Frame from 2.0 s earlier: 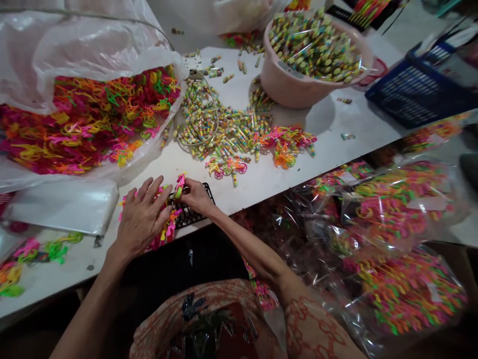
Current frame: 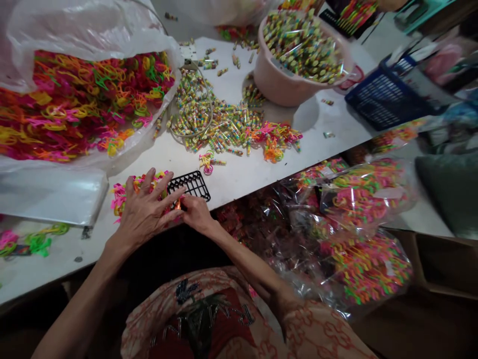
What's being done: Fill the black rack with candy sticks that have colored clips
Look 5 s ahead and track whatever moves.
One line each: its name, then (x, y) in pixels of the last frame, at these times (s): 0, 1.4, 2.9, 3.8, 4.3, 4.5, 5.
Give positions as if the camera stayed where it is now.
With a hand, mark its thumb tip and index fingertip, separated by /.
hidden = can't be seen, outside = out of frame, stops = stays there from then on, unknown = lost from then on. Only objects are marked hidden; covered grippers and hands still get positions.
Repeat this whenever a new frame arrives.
black plastic rack: (169, 192) (169, 202) (164, 201) (166, 196) (164, 197) (165, 193) (162, 191)
candy sticks with pink and yellow clips: (208, 162) (189, 176) hidden hidden hidden hidden hidden
candy sticks with orange and pink clips: hidden hidden (279, 149) (222, 169) (197, 192) (186, 199) (187, 203)
left hand: (177, 207)/(184, 189) (164, 194)/(165, 174) (155, 205)/(180, 195) (170, 195)/(178, 173) (168, 203)/(176, 195) (169, 204)/(176, 193) (167, 203)/(179, 185)
right hand: (177, 208)/(177, 210) (180, 184)/(181, 182) (286, 148)/(285, 144) (230, 180)/(228, 181) (185, 207)/(189, 205) (177, 205)/(180, 208) (179, 205)/(180, 209)

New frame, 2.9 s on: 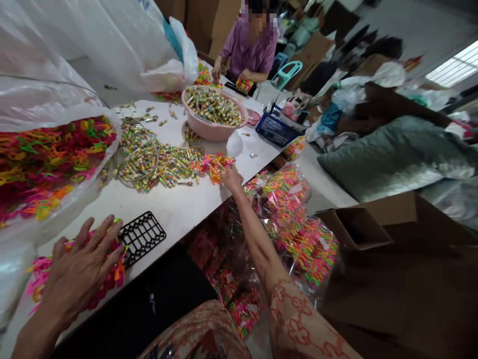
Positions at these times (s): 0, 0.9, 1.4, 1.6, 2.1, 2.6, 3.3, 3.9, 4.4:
black plastic rack: (112, 251) (116, 245) (115, 248) (117, 243) (117, 243) (113, 248) (116, 253) stops
candy sticks with orange and pink clips: (219, 175) (174, 202) (152, 230) (142, 241) (144, 245) hidden hidden hidden hidden
candy sticks with orange and green clips: hidden hidden (183, 194) (183, 194) (183, 194) (183, 194) (184, 196) (143, 211) (130, 221)
left hand: (103, 259)/(129, 239) (119, 243)/(126, 218) (118, 252)/(127, 241) (118, 253)/(127, 238) (117, 252)/(130, 229) (119, 253)/(130, 233) (118, 245)/(125, 223) (123, 247)/(128, 223) (125, 246)/(125, 215)
right hand: (223, 173)/(222, 170) (184, 210)/(182, 211) (140, 250)/(145, 247) (131, 251)/(136, 253) (135, 251)/(137, 254) (155, 230)/(149, 219) (191, 194)/(189, 194) (142, 223)/(149, 215) (131, 229)/(128, 232)

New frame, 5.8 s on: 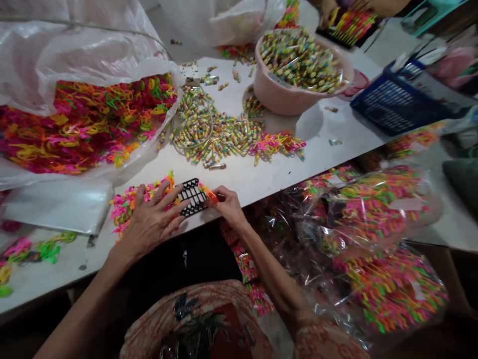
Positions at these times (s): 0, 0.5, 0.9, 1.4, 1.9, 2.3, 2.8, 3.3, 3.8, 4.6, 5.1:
candy sticks with orange clips: (210, 195) (187, 209) (188, 205) (204, 197) (206, 201) (204, 202) (205, 198) (202, 202) (190, 195) hidden hidden
left hand: (180, 213)/(189, 202) (133, 192)/(148, 177) (56, 179)/(106, 172) (72, 200)/(114, 188) (138, 230)/(135, 215) (141, 229)/(137, 209) (142, 214)/(137, 204) (146, 207)/(152, 210) (139, 214)/(140, 197) (134, 227)/(138, 221) (146, 228)/(149, 227)
right hand: (203, 199)/(210, 198) (179, 212)/(185, 213) (180, 208)/(186, 211) (187, 203)/(195, 203) (189, 209)/(198, 207) (187, 210)/(195, 209) (188, 207)/(195, 205) (187, 209)/(194, 207) (194, 207)/(197, 207) (151, 208)/(146, 214) (148, 209)/(147, 212)

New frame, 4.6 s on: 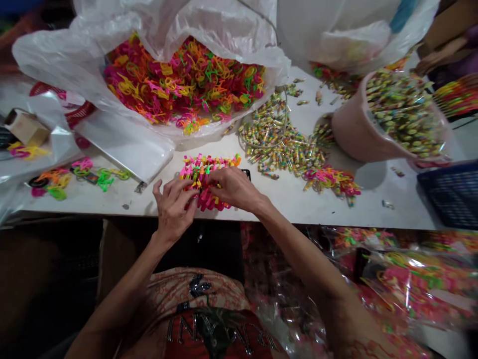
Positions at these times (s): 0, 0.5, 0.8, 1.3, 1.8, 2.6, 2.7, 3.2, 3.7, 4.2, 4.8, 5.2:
black plastic rack: (214, 183) (213, 183) (213, 183) (207, 183) (228, 186) (229, 183) (229, 183) (228, 182) (227, 182) (226, 179) (224, 189) (226, 190)
candy sticks with orange clips: hidden hidden hidden hidden (239, 185) (253, 192) (248, 194) (240, 194) (230, 195) hidden hidden hidden
left hand: (194, 196)/(200, 192) (200, 200)/(203, 201) (200, 201)/(202, 204) (199, 202)/(201, 201) (236, 195)/(252, 190) (236, 190)/(238, 191) (236, 190)/(237, 191) (237, 191)/(241, 191) (239, 195)/(250, 187) (239, 198)/(250, 188) (238, 188)/(245, 179) (231, 189)/(245, 173)
right hand: (213, 186)/(204, 188) (213, 185)/(206, 187) (213, 184)/(212, 191) (222, 178)/(216, 179) (240, 197)/(239, 195) (249, 199)/(251, 198) (242, 197)/(246, 194) (235, 196)/(240, 200) (231, 197)/(226, 189) (226, 197)/(222, 195) (279, 184)/(268, 179) (320, 183)/(316, 184)

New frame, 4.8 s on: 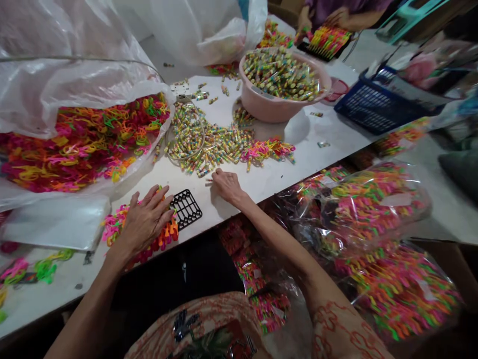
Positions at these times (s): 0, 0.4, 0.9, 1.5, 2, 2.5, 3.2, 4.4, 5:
black plastic rack: (157, 218) (160, 218) (157, 218) (154, 215) (152, 217) (152, 221) (154, 221) (150, 215) (147, 212)
candy sticks with pink and green clips: hidden (250, 157) (202, 186) (173, 191) (173, 196) hidden hidden hidden hidden
candy sticks with orange and magenta clips: hidden hidden hidden hidden hidden hidden (257, 154) (187, 214) (186, 218)
left hand: (166, 212)/(174, 198) (165, 214)/(170, 194) (168, 211)/(168, 194) (169, 210)/(168, 188) (168, 209)/(166, 187) (167, 211)/(172, 187) (166, 211)/(175, 190) (170, 217)/(177, 199) (170, 218)/(176, 197)
right hand: (216, 182)/(208, 182) (248, 162)/(248, 164) (198, 198)/(201, 193) (170, 199)/(175, 197) (169, 200)/(173, 202) (164, 203)/(160, 201) (253, 158)/(253, 160) (183, 222)/(187, 226) (182, 222)/(182, 227)

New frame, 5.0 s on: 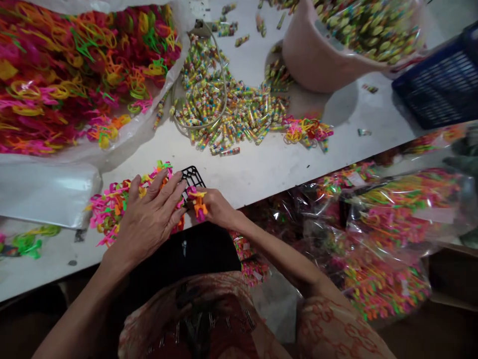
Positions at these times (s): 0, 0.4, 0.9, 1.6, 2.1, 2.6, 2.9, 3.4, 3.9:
black plastic rack: (153, 197) (154, 201) (152, 202) (156, 198) (153, 200) (159, 208) (165, 207) (166, 205) (169, 202)
candy sticks with orange and magenta clips: (198, 202) (201, 196) (209, 202) (197, 202) (180, 209) hidden hidden hidden hidden
candy sticks with yellow clips: hidden hidden hidden hidden hidden hidden (305, 137) (268, 146) (236, 163)
left hand: (182, 206)/(191, 180) (177, 206)/(188, 177) (176, 204)/(186, 178) (177, 204)/(189, 176) (177, 203)/(187, 176) (169, 216)/(193, 202) (179, 212)/(208, 203) (184, 192)/(193, 173) (183, 192)/(191, 177)
right hand: (192, 207)/(193, 212) (186, 201)/(189, 207) (196, 203)/(198, 209) (184, 203)/(189, 211) (185, 202)/(180, 205) (311, 133)/(307, 126) (311, 145)/(303, 142) (269, 153)/(265, 149) (231, 175)/(234, 171)

